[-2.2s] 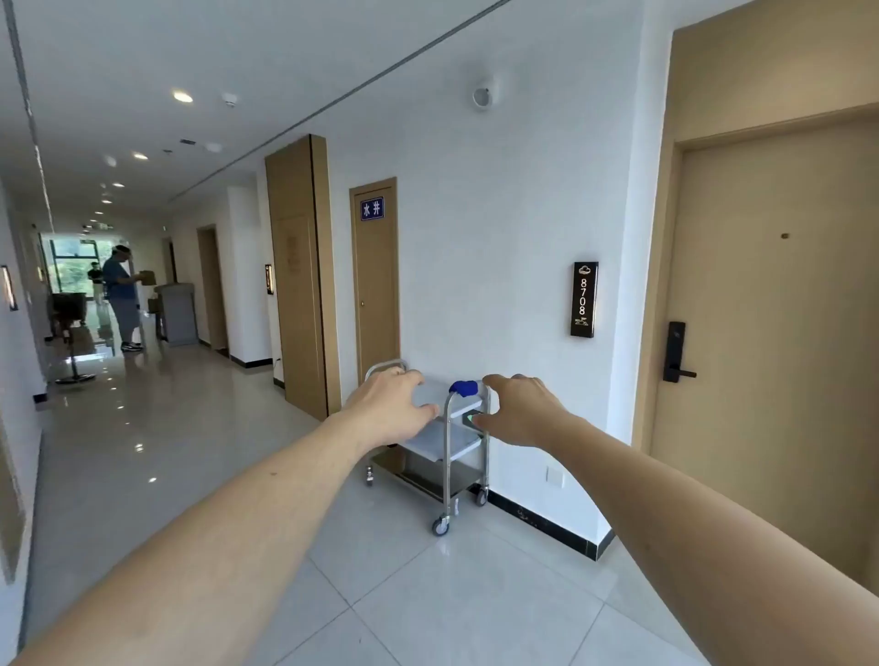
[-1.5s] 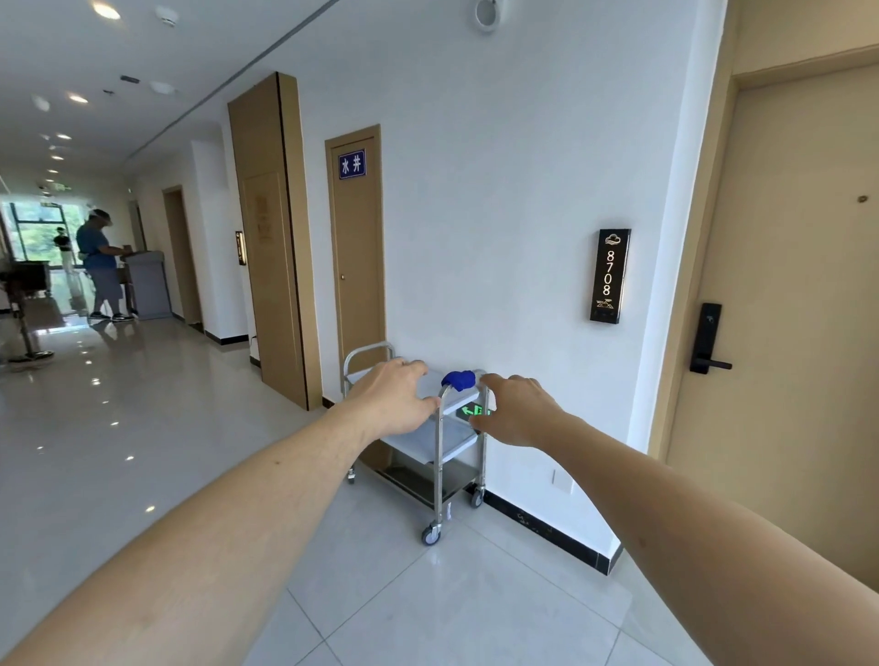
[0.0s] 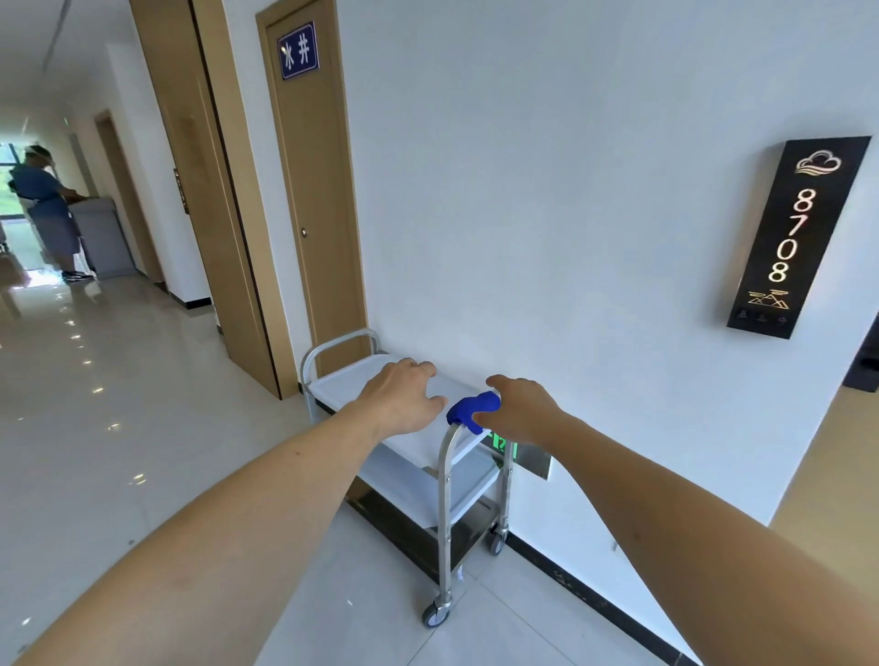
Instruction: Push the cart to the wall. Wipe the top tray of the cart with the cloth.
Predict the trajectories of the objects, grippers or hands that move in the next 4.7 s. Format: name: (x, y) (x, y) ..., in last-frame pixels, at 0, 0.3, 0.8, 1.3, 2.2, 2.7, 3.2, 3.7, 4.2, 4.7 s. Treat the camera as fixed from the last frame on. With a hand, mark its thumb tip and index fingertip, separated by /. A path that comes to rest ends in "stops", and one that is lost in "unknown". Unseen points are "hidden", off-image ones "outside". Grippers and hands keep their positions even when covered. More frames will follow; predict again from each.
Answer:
blue cloth: (472, 409) (472, 409) (472, 409) (468, 410) (490, 417) (483, 418) (446, 417) (423, 434) (435, 451) (464, 434)
left hand: (444, 393)/(432, 366) (436, 380)/(427, 360) (433, 368)/(432, 356) (437, 379)/(438, 371) (455, 390)/(458, 386) (429, 386)/(437, 385) (418, 384)/(423, 383) (418, 395)/(421, 394) (426, 409)/(440, 404) (432, 406)/(447, 398)
right hand: (478, 413)/(491, 386) (462, 399)/(473, 379) (445, 384)/(456, 379) (456, 391)/(470, 390) (464, 413)/(471, 406) (457, 402)/(462, 398) (427, 404)/(433, 400) (408, 408)/(427, 411) (410, 424)/(435, 424) (439, 409)/(460, 405)

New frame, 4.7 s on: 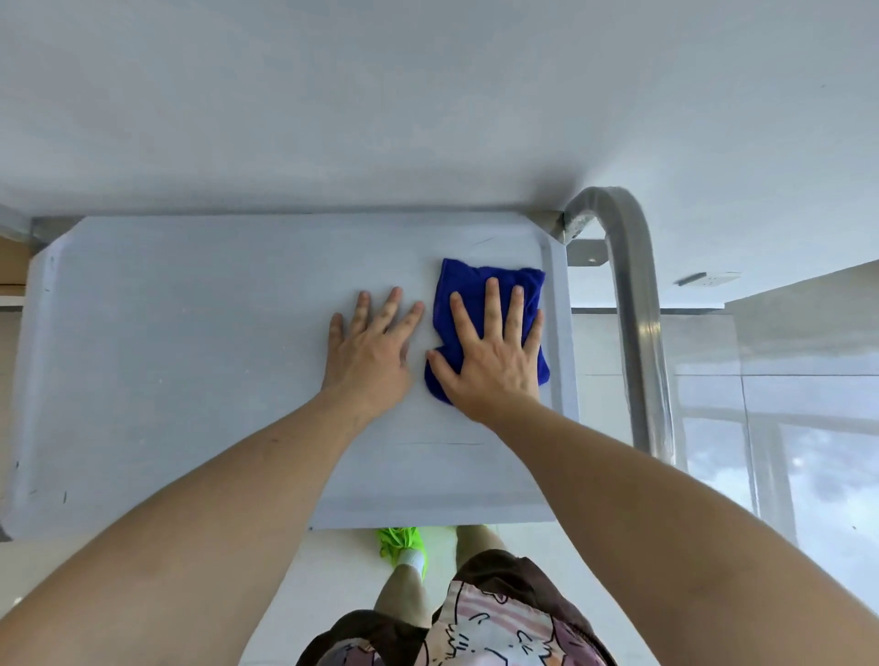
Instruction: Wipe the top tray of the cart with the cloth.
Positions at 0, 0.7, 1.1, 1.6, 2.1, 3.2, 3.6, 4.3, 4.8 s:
blue cloth: (488, 330) (499, 265) (512, 331) (496, 466) (422, 496) (382, 362) (372, 286) (375, 325) (351, 445)
left hand: (403, 345)/(417, 297) (430, 348)/(418, 294) (431, 349)/(418, 296) (423, 349)/(416, 300) (384, 383)/(373, 326) (312, 386)/(294, 300) (308, 384)/(291, 296) (311, 386)/(295, 298) (291, 390)/(292, 302)
right hand: (434, 349)/(462, 295) (448, 285)/(479, 237) (460, 347)/(491, 299) (440, 479)/(479, 431) (353, 517)/(396, 456) (322, 371)/(347, 324) (310, 299)/(339, 255) (316, 335)/(343, 288) (288, 449)/(325, 399)

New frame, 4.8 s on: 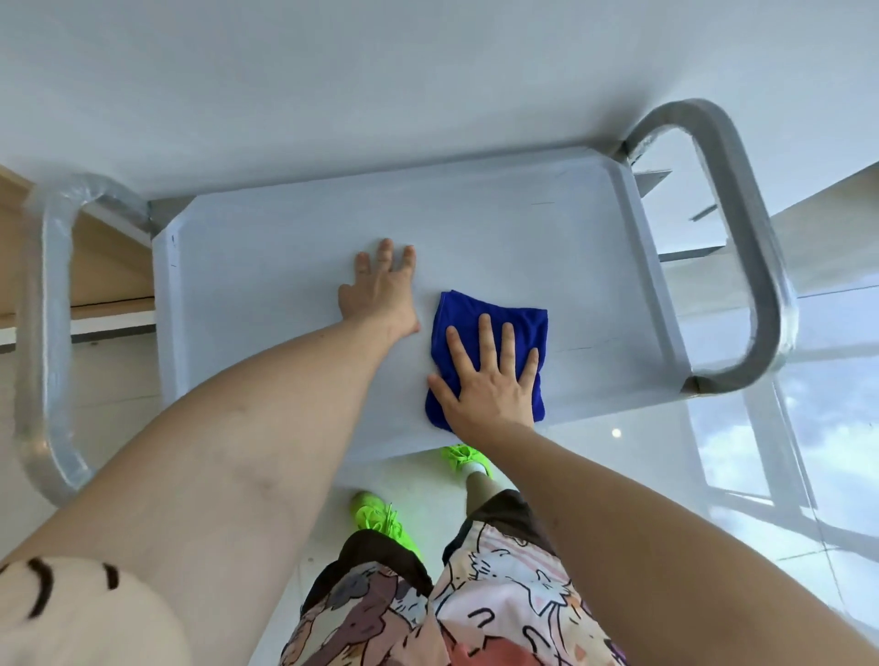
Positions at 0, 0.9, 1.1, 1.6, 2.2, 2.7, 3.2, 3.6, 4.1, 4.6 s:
blue cloth: (489, 360) (414, 382) (407, 352) (384, 255) (374, 229) (377, 376) (321, 442) (316, 410) (285, 308) (231, 246)
left hand: (416, 327)/(406, 246) (327, 327)/(316, 279) (326, 311)/(309, 260) (325, 299)/(306, 253) (322, 299)/(306, 251) (322, 304)/(309, 254) (231, 351)/(222, 306) (217, 385)/(214, 320) (210, 378)/(213, 328) (204, 386)/(193, 317)
right hand: (436, 370)/(456, 324) (353, 399)/(375, 345) (347, 369)/(368, 318) (330, 276)/(345, 232) (319, 250)/(338, 208) (320, 398)/(344, 344) (266, 467)/(283, 414) (267, 430)/(274, 383) (234, 319)/(245, 279) (177, 266)/(186, 229)

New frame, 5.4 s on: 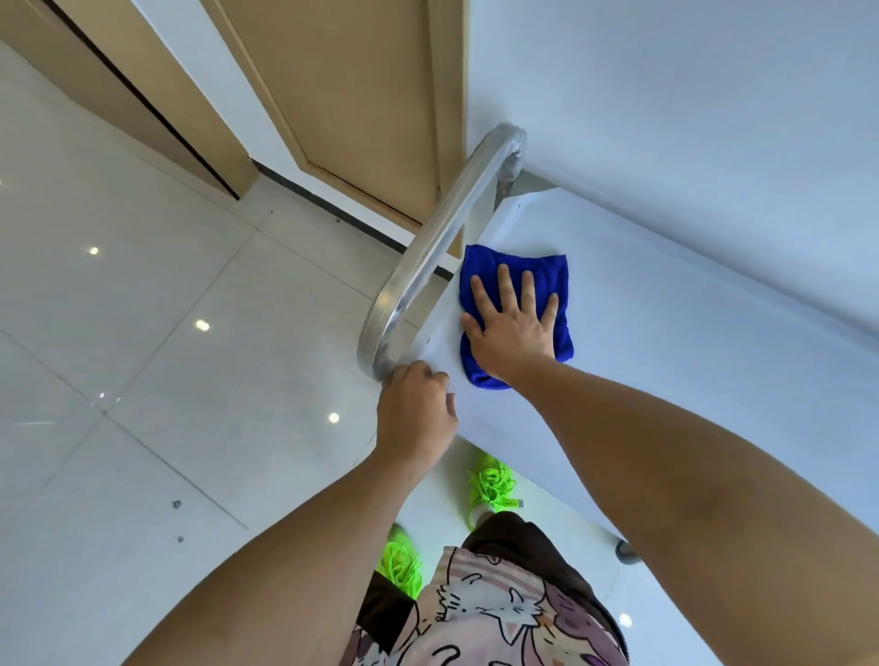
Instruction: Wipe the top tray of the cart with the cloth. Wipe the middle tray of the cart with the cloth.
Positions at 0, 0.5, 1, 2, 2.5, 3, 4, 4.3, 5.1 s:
blue cloth: (515, 314) (465, 409) (507, 472) outside (708, 636) (724, 620) (668, 539) (677, 547) (699, 529)
left hand: (445, 391)/(437, 393) (389, 475)/(390, 428) (376, 547)/(378, 499) outside/(619, 646) (607, 624)/(614, 584) (637, 612)/(642, 571) (644, 503)/(638, 488) (643, 506)/(635, 491) (649, 502)/(649, 487)
right hand: (469, 310)/(480, 274) (408, 422)/(425, 371) (496, 523)/(475, 450) outside/(734, 652) outside/(711, 614) (706, 655)/(733, 601) (662, 525)/(692, 508) (663, 527)/(678, 519) (680, 500)/(698, 476)

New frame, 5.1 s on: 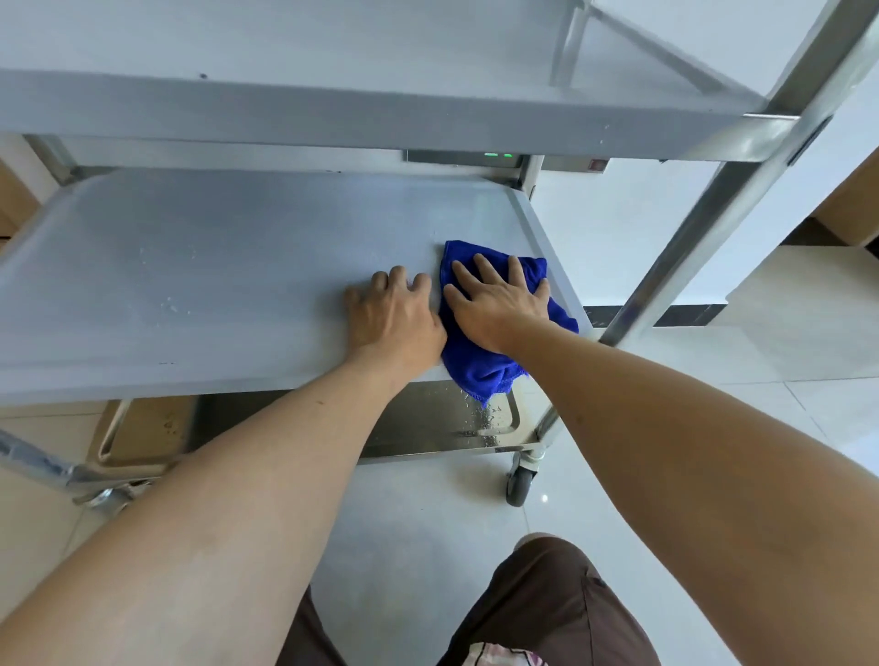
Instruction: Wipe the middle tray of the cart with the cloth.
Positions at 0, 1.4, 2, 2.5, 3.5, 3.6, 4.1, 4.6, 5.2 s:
blue cloth: (501, 316) (489, 255) (493, 336) (457, 343) (399, 216) (399, 214) (400, 253) (407, 318) (379, 333)
left hand: (419, 310)/(412, 300) (424, 294)/(418, 305) (431, 276)/(416, 308) (364, 282)/(358, 275) (335, 292)/(328, 295) (335, 292)/(328, 295) (334, 293)/(331, 301) (317, 297)/(313, 309) (279, 327)/(300, 299)
right hand: (451, 285)/(456, 260) (453, 236)/(454, 222) (449, 320)/(449, 289) (402, 322)/(406, 290) (354, 202)/(365, 192) (354, 200)/(363, 191) (364, 238)/(361, 226) (358, 297)/(357, 269) (321, 314)/(329, 283)

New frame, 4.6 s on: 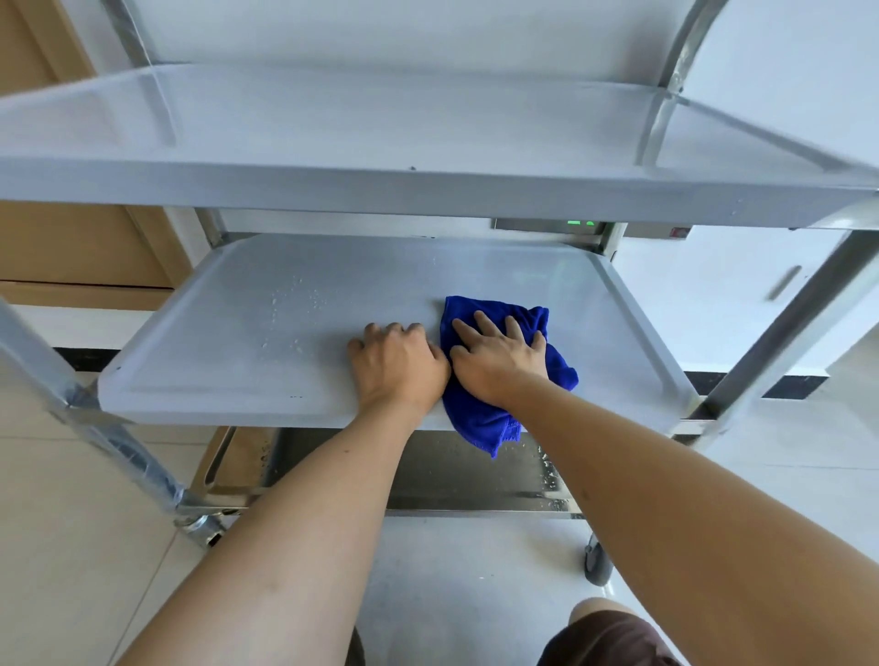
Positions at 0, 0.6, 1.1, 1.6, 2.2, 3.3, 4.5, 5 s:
blue cloth: (501, 369) (477, 382) (444, 376) (419, 331) (410, 275) (401, 381) (337, 330) (317, 273)
left hand: (424, 345)/(417, 356) (388, 371)/(404, 346) (372, 347)/(378, 346) (353, 348)/(358, 339) (364, 343)/(354, 344) (323, 332)/(324, 321) (235, 339)/(230, 321) (234, 340)/(230, 324)
right hand: (458, 347)/(454, 322) (427, 361)/(431, 333) (392, 359)/(395, 332) (371, 316)/(376, 293) (371, 263)/(380, 248) (354, 371)/(357, 342) (275, 319)/(292, 291) (269, 267)/(286, 248)

